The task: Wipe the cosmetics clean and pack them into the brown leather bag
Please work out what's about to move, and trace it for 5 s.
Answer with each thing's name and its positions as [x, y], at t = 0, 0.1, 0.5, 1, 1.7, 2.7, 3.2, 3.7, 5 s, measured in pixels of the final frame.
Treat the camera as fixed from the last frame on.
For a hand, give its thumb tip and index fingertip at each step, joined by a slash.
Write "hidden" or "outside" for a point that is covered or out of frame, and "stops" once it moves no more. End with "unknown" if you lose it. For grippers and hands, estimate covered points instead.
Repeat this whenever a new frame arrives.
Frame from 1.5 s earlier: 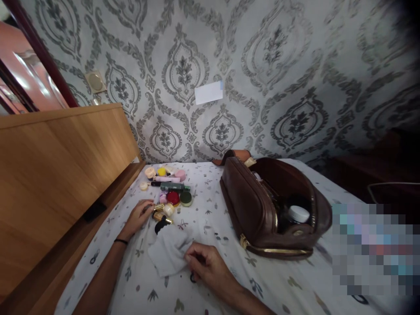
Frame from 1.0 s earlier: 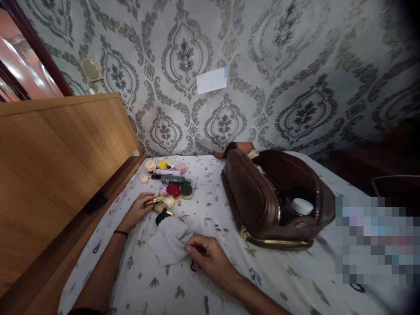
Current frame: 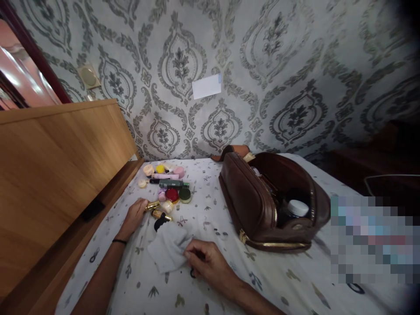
red jar with gold lid: [171, 194] [171, 194] [171, 194] [171, 194] [173, 193] [185, 211] [191, 220] [186, 208] [186, 207]
left hand: [147, 200]/[148, 210] [147, 200]/[148, 210] [151, 202]/[149, 208] [149, 200]/[151, 202] [176, 199]/[175, 187] [186, 220]/[184, 201] [188, 228]/[195, 212] [185, 204]/[183, 198] [166, 166]/[164, 162]
right hand: [183, 253]/[188, 263] [182, 253]/[188, 263] [181, 252]/[188, 263] [182, 254]/[188, 263] [184, 255]/[186, 263] [195, 234]/[189, 225] [198, 233]/[196, 218] [198, 233]/[194, 222] [198, 230]/[192, 233]

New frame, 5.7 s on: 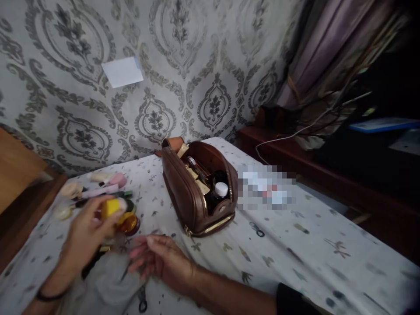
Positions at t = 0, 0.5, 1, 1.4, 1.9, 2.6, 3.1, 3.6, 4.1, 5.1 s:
white wipe cloth: [108, 282] [130, 247] [127, 273] [94, 243] [164, 224] [143, 222] [139, 228] [143, 238] [147, 244] [138, 240]
small yellow-lidded jar: [113, 209] [150, 237] [150, 234] [150, 237] [147, 247] [142, 265] [143, 253] [152, 240] [153, 251] [142, 261]
left hand: [118, 209]/[113, 200] [124, 252]/[133, 240] [113, 299]/[114, 270] [84, 261]/[85, 265] [157, 240]/[157, 220] [140, 237]/[139, 226] [136, 237]/[140, 221] [141, 245]/[137, 235] [148, 247]/[139, 238] [126, 234]/[131, 235]
right hand: [149, 237]/[133, 243] [154, 223]/[143, 233] [154, 225]/[146, 230] [155, 226]/[146, 234] [151, 236]/[147, 234] [144, 258]/[143, 237] [148, 240]/[140, 242] [153, 226]/[147, 228] [149, 234]/[142, 239] [145, 249]/[141, 245]

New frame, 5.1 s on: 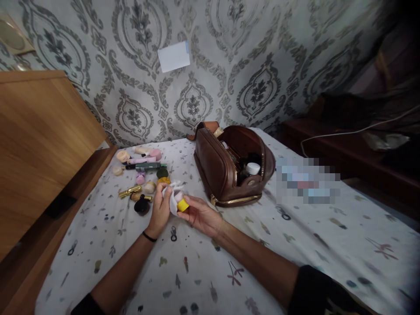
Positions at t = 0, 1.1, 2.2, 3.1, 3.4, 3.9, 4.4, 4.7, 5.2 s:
left hand: [169, 186]/[171, 189] [180, 192]/[179, 189] [181, 194]/[179, 187] [184, 198]/[179, 184] [177, 192]/[178, 189] [182, 196]/[178, 182] [185, 206]/[180, 191] [174, 191]/[174, 197] [178, 195]/[181, 187]

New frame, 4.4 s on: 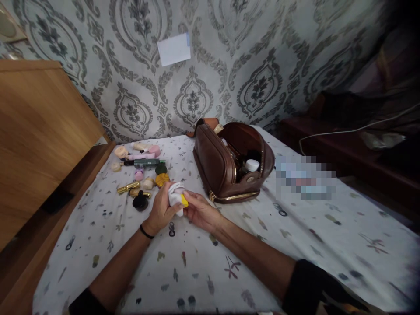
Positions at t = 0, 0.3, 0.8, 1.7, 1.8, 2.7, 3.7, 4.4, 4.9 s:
white wipe cloth: [176, 195] [171, 196] [177, 192] [183, 189] [182, 190] hidden [172, 195] stops
small yellow-lidded jar: [184, 200] [180, 202] [185, 199] [194, 190] [193, 191] [188, 191] [252, 141] [244, 174] [241, 177]
left hand: [184, 202]/[179, 187] [173, 187]/[173, 193] [177, 191]/[180, 183] [184, 204]/[193, 200] [183, 202]/[190, 200] [187, 199]/[189, 186] [258, 146]/[259, 130] [238, 174]/[238, 170] [233, 171]/[233, 176]
right hand: [184, 193]/[177, 193] [183, 195]/[176, 196] [186, 186]/[180, 189] [191, 182]/[186, 182] [191, 182]/[184, 184] [191, 180]/[181, 187] [237, 202]/[227, 197] [236, 207]/[235, 183] [236, 208]/[229, 189]

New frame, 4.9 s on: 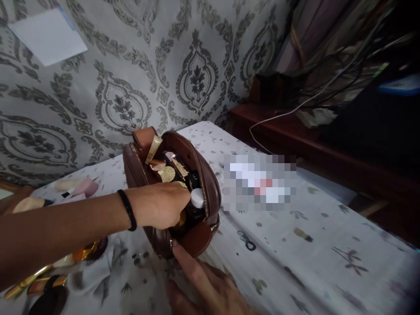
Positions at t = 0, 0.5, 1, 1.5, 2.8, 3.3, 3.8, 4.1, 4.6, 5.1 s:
red jar with gold lid: [91, 250] [91, 250] [91, 250] [91, 250] [91, 250] [91, 250] [91, 250] [91, 250] [91, 243] [82, 248]
left hand: [169, 213]/[172, 218] [179, 219]/[175, 216] [177, 219]/[174, 212] [168, 229]/[159, 244] [119, 232]/[144, 206] [123, 232]/[146, 205] [51, 231]/[67, 200] [12, 251]/[30, 235] [96, 250]/[83, 237] [84, 251]/[73, 240]
right hand: [177, 289]/[160, 258] [176, 292]/[162, 256] [175, 295]/[170, 295] [175, 292]/[159, 257] unknown

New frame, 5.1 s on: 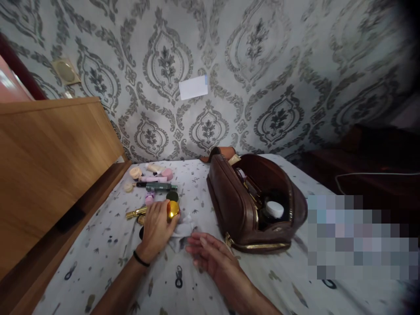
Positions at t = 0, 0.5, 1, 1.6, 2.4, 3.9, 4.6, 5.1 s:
white wipe cloth: [182, 230] [183, 232] [179, 231] [184, 236] [183, 236] [195, 240] [191, 244] [191, 246]
red jar with gold lid: [173, 210] [203, 241] [206, 237] [194, 248] [192, 245] [205, 250] [204, 248] hidden
left hand: [176, 212]/[171, 202] [189, 238]/[191, 219] [178, 229]/[182, 230] [182, 226]/[184, 241] [191, 242]/[192, 228] [192, 246]/[193, 242] [196, 253]/[200, 229] [199, 258]/[190, 233]
right hand: [201, 236]/[193, 234] [209, 229]/[198, 237] [210, 223]/[199, 235] [194, 251]/[194, 235] [204, 242]/[199, 238] [202, 247]/[199, 235] [208, 241]/[200, 237] [201, 250]/[192, 242]

